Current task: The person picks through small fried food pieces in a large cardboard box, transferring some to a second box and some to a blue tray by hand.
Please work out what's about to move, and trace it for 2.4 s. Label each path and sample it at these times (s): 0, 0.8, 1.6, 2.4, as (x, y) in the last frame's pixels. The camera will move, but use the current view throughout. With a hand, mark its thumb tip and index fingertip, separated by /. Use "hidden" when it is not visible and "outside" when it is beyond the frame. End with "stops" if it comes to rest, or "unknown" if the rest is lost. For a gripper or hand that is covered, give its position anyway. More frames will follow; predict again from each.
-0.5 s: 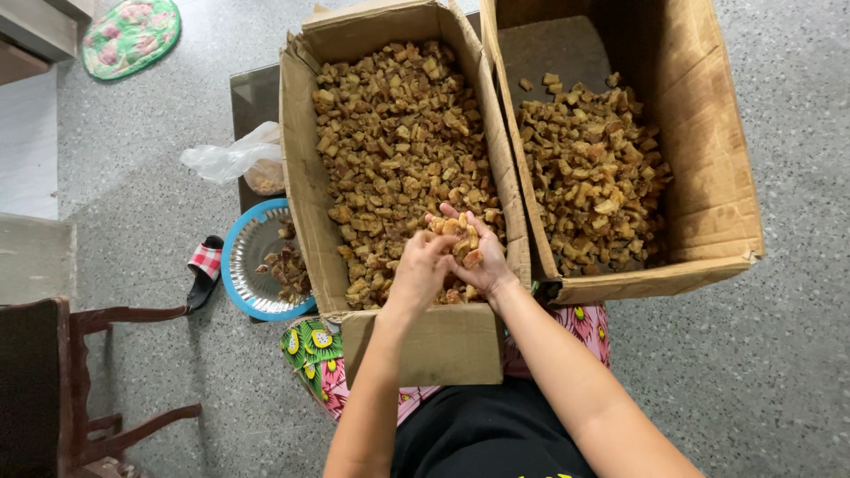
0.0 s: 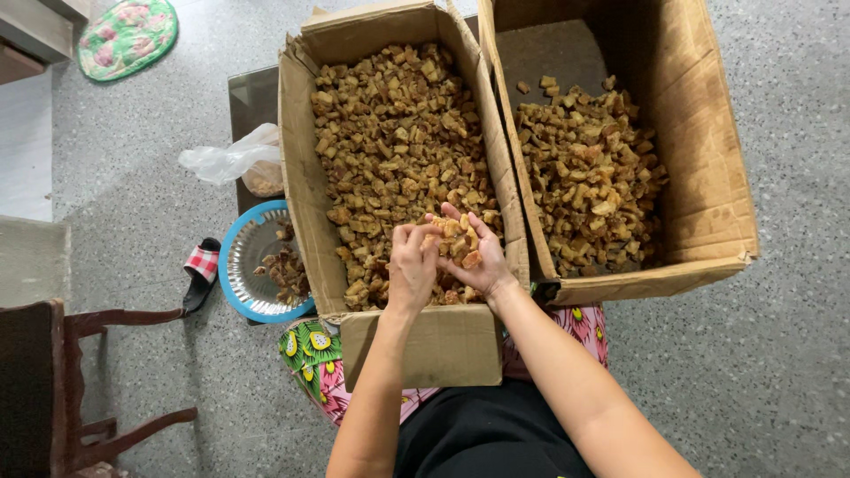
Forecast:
left hand: (439, 240)/(437, 232) (382, 231)/(380, 225) (375, 242)/(365, 223) (405, 247)/(383, 226)
right hand: (471, 215)/(443, 205) (481, 207)/(456, 205) (613, 88)/(627, 78) (421, 279)/(421, 241)

